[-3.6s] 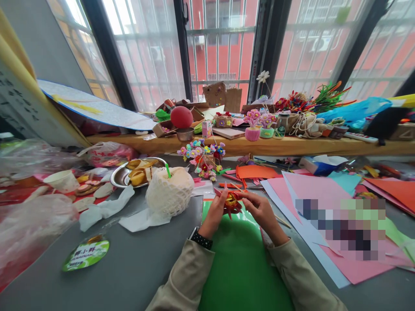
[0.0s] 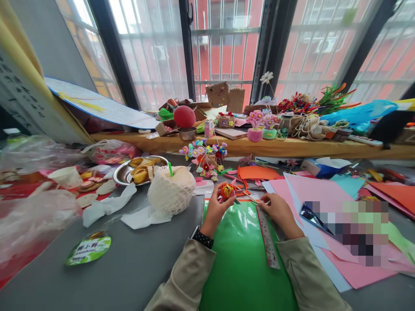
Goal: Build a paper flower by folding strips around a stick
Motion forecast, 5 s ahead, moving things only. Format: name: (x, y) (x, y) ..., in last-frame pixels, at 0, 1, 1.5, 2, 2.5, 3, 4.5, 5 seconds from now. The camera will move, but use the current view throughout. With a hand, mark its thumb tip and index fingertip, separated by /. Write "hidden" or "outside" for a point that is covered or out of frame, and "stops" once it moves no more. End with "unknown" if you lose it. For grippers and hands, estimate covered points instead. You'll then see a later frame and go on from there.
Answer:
red and yellow paper flower: (226, 192) (234, 196) (236, 194) (236, 197) (238, 200) (237, 198) (240, 201) (242, 202)
thin wooden stick: (250, 198) (225, 201) (230, 197) (228, 204) (228, 205) (228, 202) (227, 200) (231, 201)
left hand: (237, 197)/(227, 185) (240, 203)/(236, 188) (242, 204)/(236, 185) (244, 208)/(240, 188) (245, 212)/(242, 193) (242, 209)/(234, 189) (239, 206)/(240, 207) (241, 209)/(241, 210)
right hand: (260, 202)/(260, 201) (242, 204)/(239, 204) (244, 202)/(244, 200) (242, 207)/(244, 205) (243, 210)/(243, 210) (244, 204)/(244, 205) (242, 202)/(246, 207) (243, 205)/(252, 212)

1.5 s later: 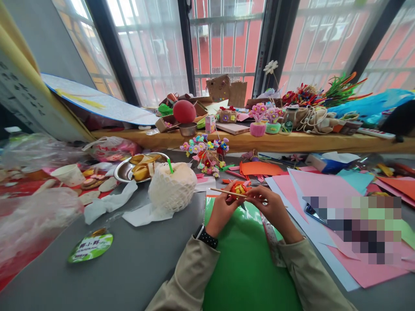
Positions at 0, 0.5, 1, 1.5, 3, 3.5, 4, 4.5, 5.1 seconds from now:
red and yellow paper flower: (239, 190) (239, 193) (241, 196) (240, 194) (243, 197) (245, 198) (246, 199) (246, 199) (242, 195)
thin wooden stick: (232, 194) (230, 200) (230, 201) (230, 198) (229, 196) (233, 197) (234, 199) (235, 200) (232, 203)
left hand: (245, 200)/(239, 181) (247, 204)/(242, 184) (248, 208)/(245, 189) (245, 205)/(237, 185) (241, 202)/(243, 203) (244, 205)/(244, 206) (244, 206)/(244, 208) (245, 207)/(244, 206) (214, 179)/(225, 181)
right hand: (247, 198)/(247, 196) (245, 203)/(247, 201) (245, 206)/(246, 206) (247, 200)/(247, 201) (245, 198)/(248, 203) (245, 201)/(256, 208) (246, 204)/(255, 217) (246, 204)/(253, 216) (245, 204)/(249, 213)

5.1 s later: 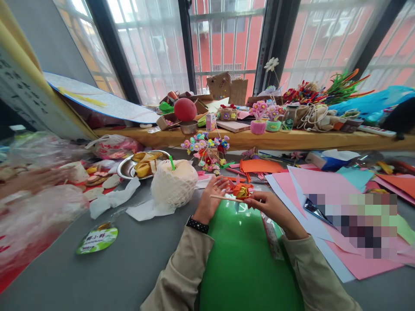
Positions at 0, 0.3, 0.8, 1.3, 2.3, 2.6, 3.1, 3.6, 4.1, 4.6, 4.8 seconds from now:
red and yellow paper flower: (242, 192) (241, 191) (241, 190) (240, 190) (239, 192) (239, 190) (239, 189) (239, 187) (237, 189) (238, 184) (248, 177)
thin wooden stick: (231, 200) (231, 198) (233, 193) (231, 191) (230, 196) (230, 194) (229, 194) (230, 192) (260, 179) stops
left hand: (215, 177)/(225, 178) (232, 186)/(241, 187) (235, 186)/(245, 194) (232, 188)/(243, 196) (234, 188)/(242, 193) (233, 188)/(241, 191) (234, 190)/(241, 189) (233, 187)/(241, 188) (229, 186)/(242, 185) (224, 179)/(242, 187) (228, 184)/(234, 185)
right hand: (244, 200)/(248, 210) (244, 201)/(245, 208) (245, 195)/(247, 201) (243, 194)/(246, 200) (240, 198)/(249, 203) (240, 197)/(248, 203) (240, 197)/(250, 203) (241, 195)/(249, 202) (252, 188)/(252, 179) (254, 186)/(256, 190) (257, 185)/(261, 192)

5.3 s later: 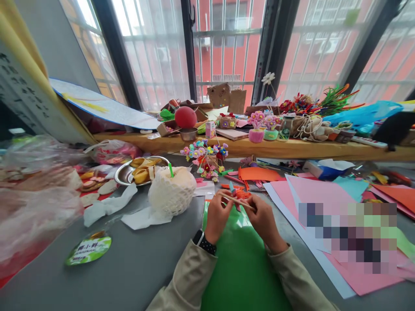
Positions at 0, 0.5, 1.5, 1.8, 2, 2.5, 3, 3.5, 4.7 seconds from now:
red and yellow paper flower: (239, 197) (238, 204) (238, 202) (239, 203) (240, 203) (241, 205) (242, 208) (244, 212) (243, 228)
thin wooden stick: (236, 200) (224, 226) (244, 204) (239, 200) (240, 201) (247, 194) (245, 192) (242, 202) (249, 194)
left hand: (236, 199)/(233, 196) (237, 199)/(235, 199) (235, 202)/(239, 198) (240, 205)/(242, 201) (248, 212)/(247, 201) (243, 209)/(247, 203) (242, 202)/(243, 201) (244, 206)/(244, 202) (245, 213)/(243, 211)
right hand: (242, 202)/(248, 211) (236, 213)/(238, 218) (246, 207)/(248, 199) (250, 204)/(244, 199) (249, 201)/(245, 199) (248, 200)/(247, 198) (246, 201)/(246, 201) (247, 203)/(249, 205) (243, 210)/(250, 214)

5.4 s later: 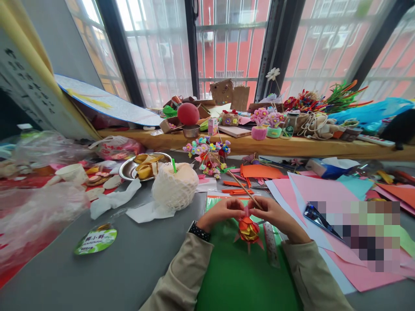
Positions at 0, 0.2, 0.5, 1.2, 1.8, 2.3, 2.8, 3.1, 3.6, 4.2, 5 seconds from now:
red and yellow paper flower: (248, 230) (247, 229) (246, 229) (248, 231) (248, 230) (247, 227) (244, 220) (243, 216) (242, 210) stops
left hand: (248, 216)/(247, 213) (248, 216)/(246, 212) (248, 216)/(244, 212) (250, 217)/(246, 212) (250, 215)/(245, 212) (248, 212)/(242, 211) (246, 206)/(244, 207) (244, 203)/(243, 203) (240, 196)/(237, 193) (246, 202)/(245, 199) (248, 204)/(250, 204)
right hand: (248, 211)/(248, 213) (248, 212)/(250, 215) (246, 212)/(251, 216) (248, 213)/(252, 217) (247, 212)/(254, 214) (246, 210)/(253, 212) (248, 206)/(253, 208) (247, 203)/(250, 205) (248, 199)/(250, 202) (250, 197)/(246, 194) (248, 201)/(243, 199)

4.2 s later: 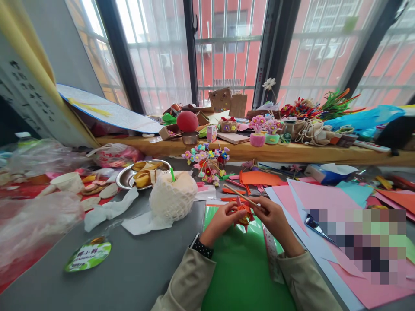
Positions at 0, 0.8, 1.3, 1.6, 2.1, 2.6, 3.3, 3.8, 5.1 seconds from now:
red and yellow paper flower: (243, 215) (242, 218) (241, 217) (241, 215) (240, 215) (239, 212) (236, 210) (236, 209) (235, 217)
thin wooden stick: (242, 196) (238, 198) (234, 196) (237, 196) (235, 200) (236, 203) (236, 201) (243, 193) (242, 199)
left hand: (247, 211)/(246, 208) (248, 213)/(250, 213) (247, 213)/(246, 211) (247, 212)/(247, 208) (247, 213)/(245, 208) (244, 208)/(243, 207) (237, 203)/(238, 204) (236, 198)/(237, 208) (233, 199)/(230, 215)
right hand: (250, 206)/(246, 202) (248, 209)/(243, 207) (247, 209)/(243, 209) (248, 208)/(243, 205) (248, 209)/(242, 207) (251, 212)/(242, 199) (250, 213)/(236, 199) (251, 211)/(238, 200) (252, 215)/(238, 210)

